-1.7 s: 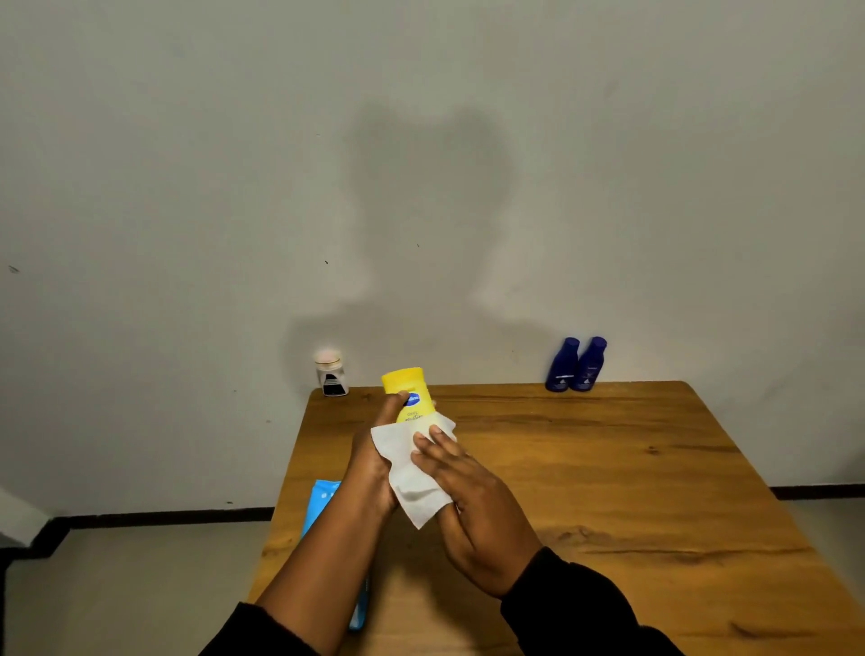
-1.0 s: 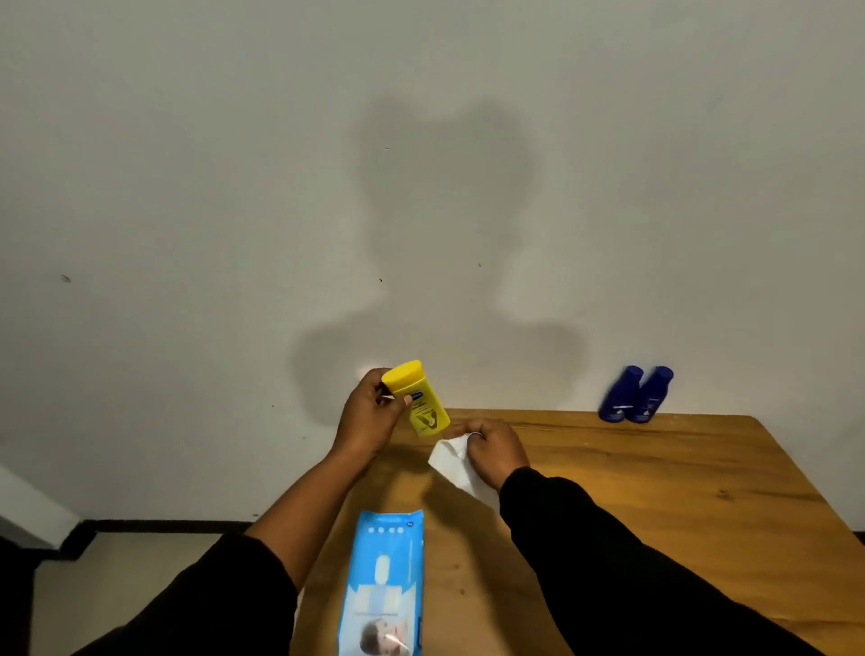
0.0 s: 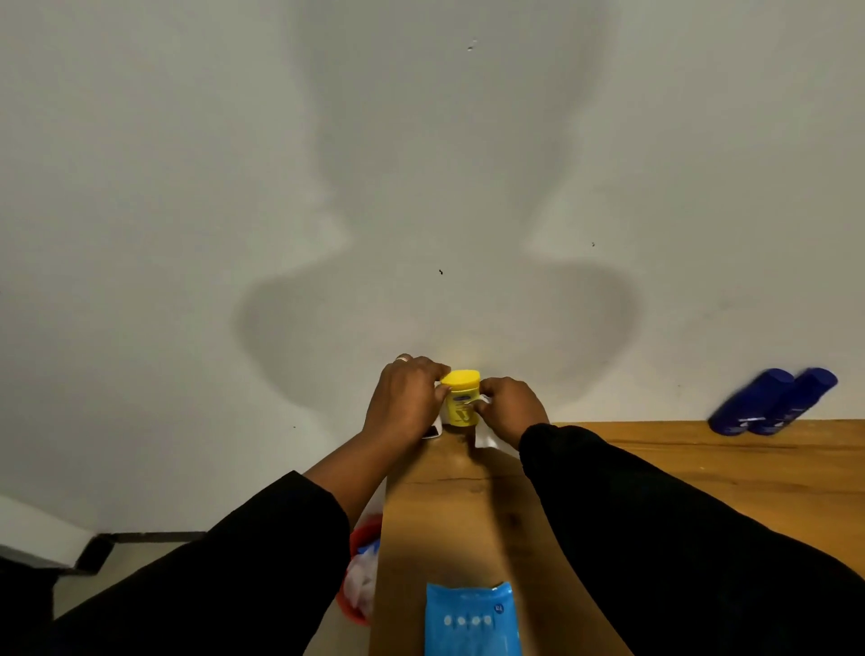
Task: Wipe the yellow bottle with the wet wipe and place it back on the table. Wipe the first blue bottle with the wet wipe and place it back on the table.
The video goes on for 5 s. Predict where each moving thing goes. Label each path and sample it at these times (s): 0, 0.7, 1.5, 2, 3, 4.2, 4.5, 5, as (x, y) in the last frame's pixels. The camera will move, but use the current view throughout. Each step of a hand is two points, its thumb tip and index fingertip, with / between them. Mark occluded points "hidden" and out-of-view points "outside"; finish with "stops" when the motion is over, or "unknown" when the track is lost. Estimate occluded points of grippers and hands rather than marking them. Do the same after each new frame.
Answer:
white wet wipe: (487, 436) (481, 445) (473, 442) (475, 442) (560, 471) (793, 448) (790, 452) (786, 454)
blue lotion bottle: (750, 403) (750, 403) (750, 403) (750, 403) (750, 403) (750, 403) (751, 396) (751, 423)
left hand: (448, 378)/(446, 360) (448, 386)/(445, 381) (445, 384)/(446, 380) (448, 383)/(447, 371) (550, 432)/(536, 452) (789, 401)/(790, 359) (788, 402)/(791, 370) (799, 421)/(795, 391)
right hand: (472, 400)/(472, 395) (474, 407)/(471, 408) (466, 405)/(476, 406) (468, 404)/(478, 406) (578, 424)/(562, 436) (796, 433)/(791, 434) (787, 427)/(777, 424) (779, 441)/(770, 432)

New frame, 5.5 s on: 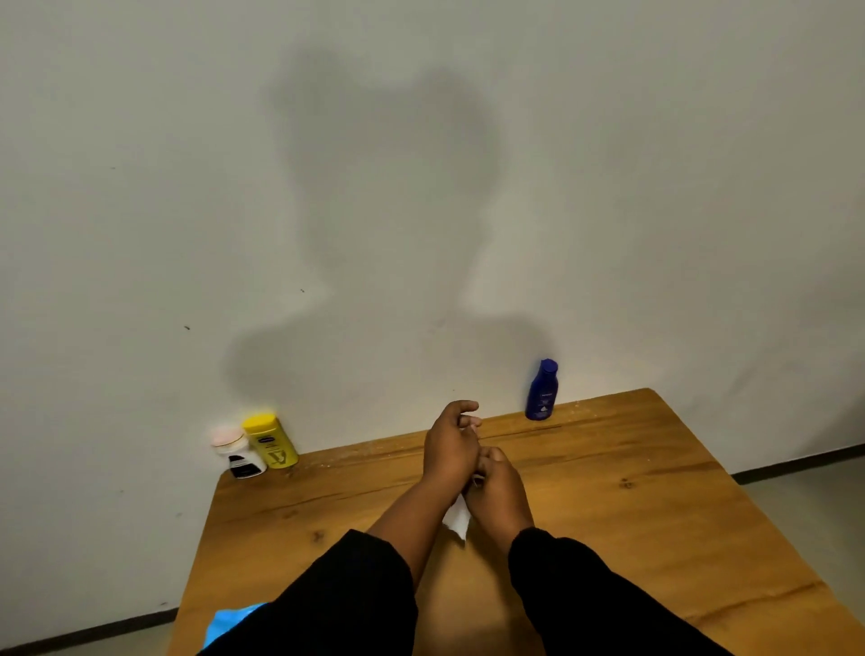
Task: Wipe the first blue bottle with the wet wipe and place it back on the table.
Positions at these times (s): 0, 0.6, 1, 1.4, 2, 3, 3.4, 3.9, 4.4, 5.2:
white wet wipe: (458, 514) (399, 506) (349, 528) (451, 507) (323, 538) (367, 485) (372, 471) (353, 501) (366, 520) (342, 545)
blue lotion bottle: (478, 454) (407, 532) (365, 572) (352, 553) (371, 549) (359, 549) (363, 541) (358, 545) (377, 517) (361, 521)
left hand: (466, 427)/(477, 404) (386, 467)/(405, 491) (348, 602)/(366, 551) (337, 642)/(343, 570) (370, 603)/(363, 553) (327, 549)/(376, 546) (330, 546)/(382, 538) (341, 543)/(376, 558) (340, 519)/(364, 512) (337, 509)/(384, 505)
right hand: (465, 476)/(460, 464) (400, 469)/(403, 458) (356, 506)/(348, 487) (464, 480)/(458, 494) (345, 597)/(337, 507) (364, 522)/(355, 499) (372, 500)/(358, 485) (355, 537)/(343, 541) (359, 569)/(335, 559) (338, 603)/(353, 506)

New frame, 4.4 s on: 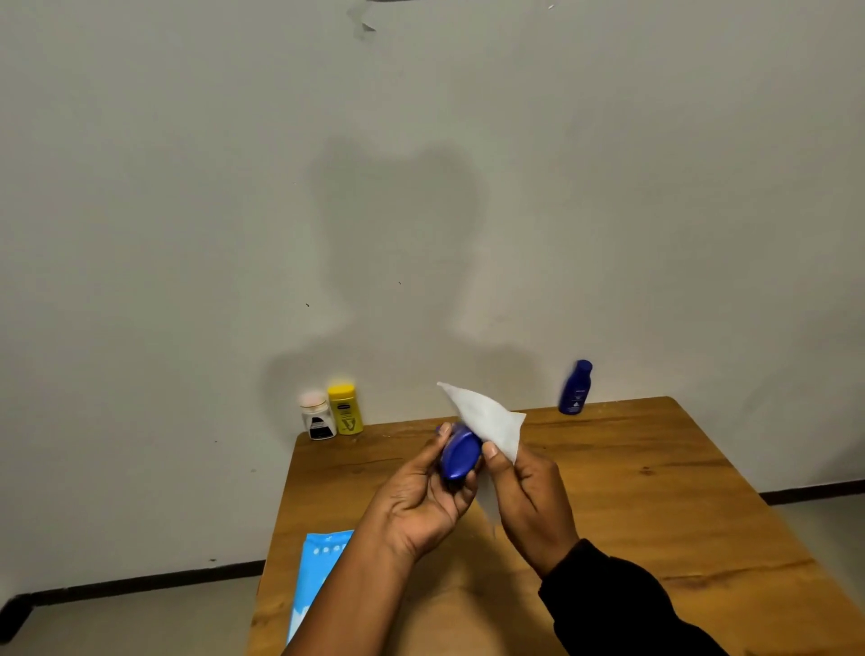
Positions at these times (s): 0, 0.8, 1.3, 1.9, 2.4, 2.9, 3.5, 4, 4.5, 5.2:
white wet wipe: (489, 419) (471, 436) (485, 476) (510, 444) (512, 444) (516, 410) (509, 400) (513, 404) (490, 409) (504, 396)
blue lotion bottle: (461, 452) (450, 453) (416, 450) (447, 443) (464, 451) (477, 443) (486, 457) (497, 483) (479, 475) (484, 455)
left hand: (457, 431)/(470, 431) (460, 420)/(482, 428) (432, 420)/(437, 430) (467, 450)/(461, 421) (490, 468)/(476, 431) (491, 465)/(480, 437) (512, 465)/(496, 432) (502, 456)/(506, 444) (437, 403)/(502, 419) (468, 423)/(500, 429)
right hand: (488, 445)/(465, 446) (470, 469)/(477, 414) (487, 485)/(477, 458) (495, 474)/(488, 456) (503, 464)/(484, 463) (504, 434)/(483, 430) (505, 429)/(497, 385) (513, 425)/(495, 378) (485, 450)/(478, 388) (498, 428)/(482, 410)

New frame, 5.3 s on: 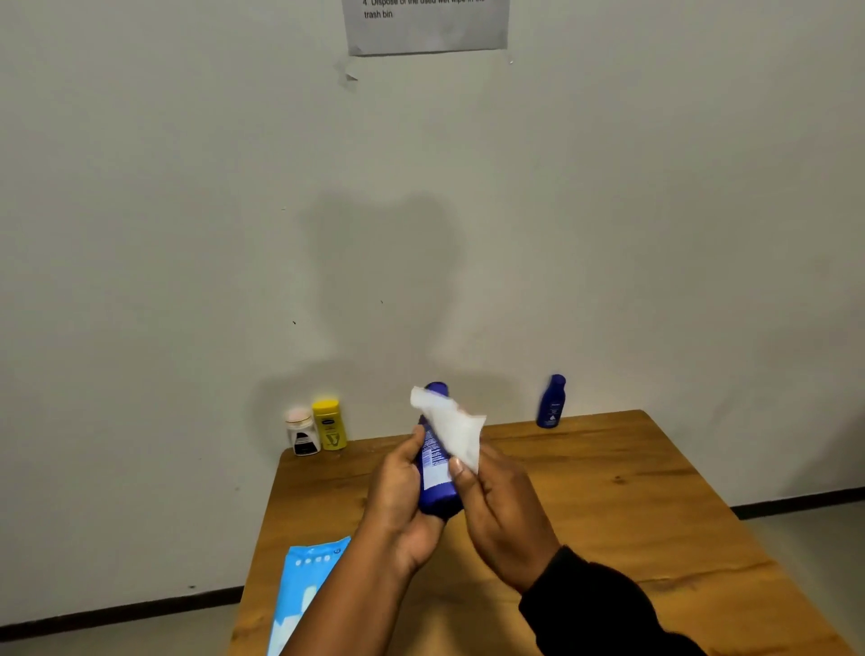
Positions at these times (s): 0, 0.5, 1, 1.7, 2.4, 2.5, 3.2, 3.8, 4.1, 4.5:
white wet wipe: (453, 425) (431, 494) (443, 489) (468, 386) (487, 403) (477, 419) (432, 473) (511, 496) (544, 475) (562, 454)
blue lotion bottle: (438, 453) (415, 433) (428, 440) (464, 461) (454, 441) (439, 440) (413, 422) (480, 414) (489, 399) (521, 395)
left hand: (432, 427)/(460, 426) (397, 431)/(437, 438) (418, 435)/(459, 442) (456, 427)/(465, 418) (446, 427)/(457, 431) (431, 428)/(445, 435) (407, 408)/(436, 417) (523, 426)/(480, 408) (490, 400)/(488, 391) (530, 400)/(513, 390)
right hand: (448, 457)/(438, 426) (414, 528)/(439, 455) (444, 534)/(453, 465) (467, 423)/(477, 368) (480, 415)/(459, 422) (463, 447)/(446, 437) (421, 510)/(422, 458) (525, 457)/(502, 452) (560, 452)/(551, 448) (550, 423)/(552, 434)

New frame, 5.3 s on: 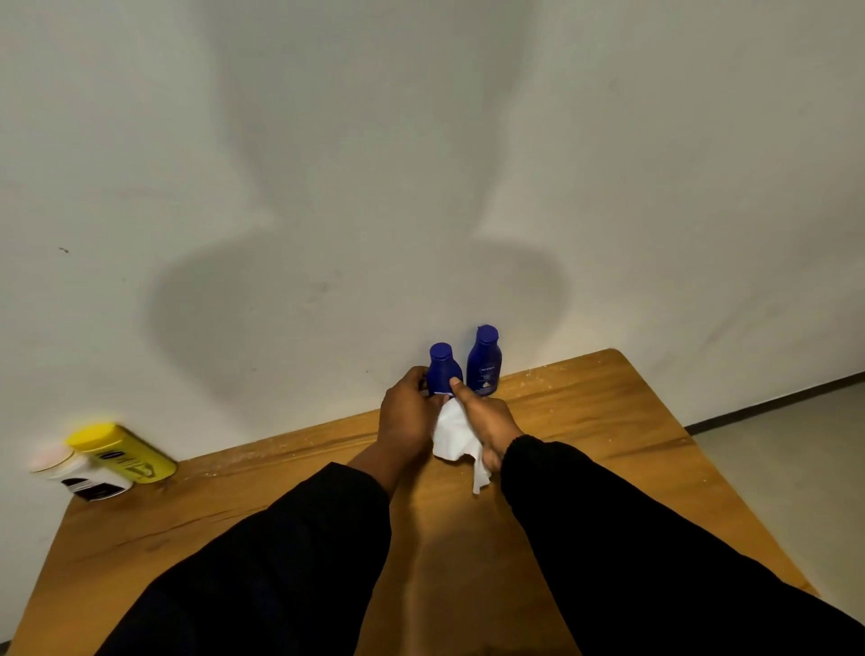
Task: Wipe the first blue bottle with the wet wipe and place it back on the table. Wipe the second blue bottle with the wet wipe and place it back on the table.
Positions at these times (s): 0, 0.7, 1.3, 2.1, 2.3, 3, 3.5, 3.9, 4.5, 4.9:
white wet wipe: (457, 436) (456, 429) (471, 430) (508, 354) (512, 374) outside outside outside outside outside
blue lotion bottle: (484, 361) (484, 361) (484, 361) (485, 364) (487, 384) (281, 637) outside outside outside outside
left hand: (446, 389)/(433, 369) (427, 386)/(426, 382) (412, 394)/(407, 388) (409, 403)/(403, 398) (439, 419)/(425, 402) outside/(289, 641) outside outside outside outside
right hand: (446, 381)/(450, 396) (449, 376)/(452, 391) (472, 385)/(477, 390) (482, 344)/(499, 334) (487, 364)/(503, 351) outside outside outside outside outside

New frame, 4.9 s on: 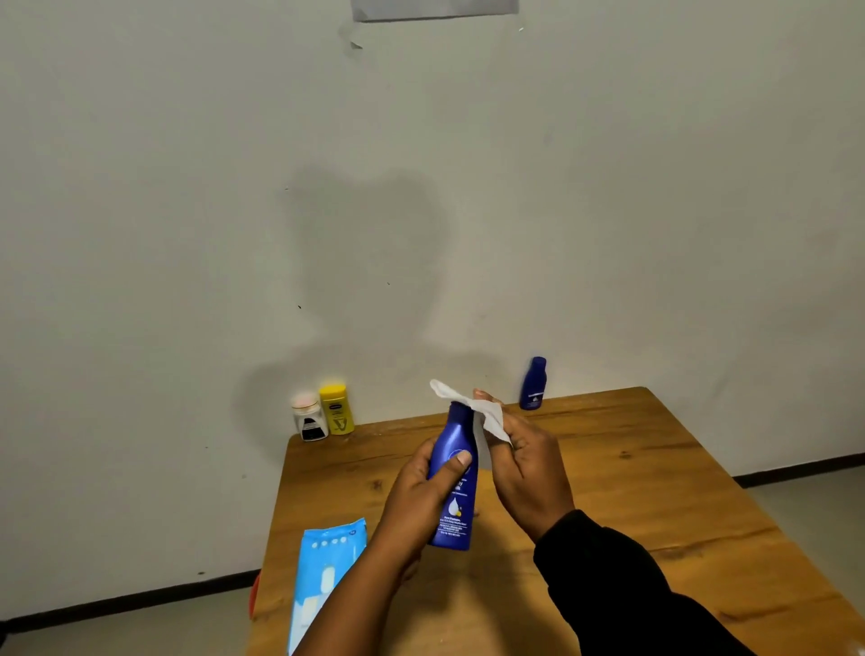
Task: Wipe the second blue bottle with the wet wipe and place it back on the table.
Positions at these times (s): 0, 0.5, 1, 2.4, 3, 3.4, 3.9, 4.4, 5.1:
white wet wipe: (480, 413) (452, 416) (432, 422) (434, 437) (426, 478) (459, 417) (456, 398) (447, 464) (506, 463)
blue lotion bottle: (454, 477) (451, 477) (447, 481) (423, 462) (427, 428) (435, 454) (437, 463) (413, 455) (449, 417)
left hand: (470, 456)/(460, 439) (430, 421)/(468, 431) (420, 415)/(463, 422) (423, 428)/(443, 429) (406, 443)/(433, 453) (439, 401)/(479, 430) (440, 411)/(472, 419) (405, 412)/(431, 425) (464, 406)/(438, 379)
right hand: (488, 426)/(477, 393) (468, 446)/(451, 401) (447, 445)/(429, 415) (438, 459)/(429, 411) (422, 519)/(404, 455) (449, 430)/(439, 406) (456, 426)/(451, 381) (440, 485)/(432, 439) (519, 430)/(507, 438)

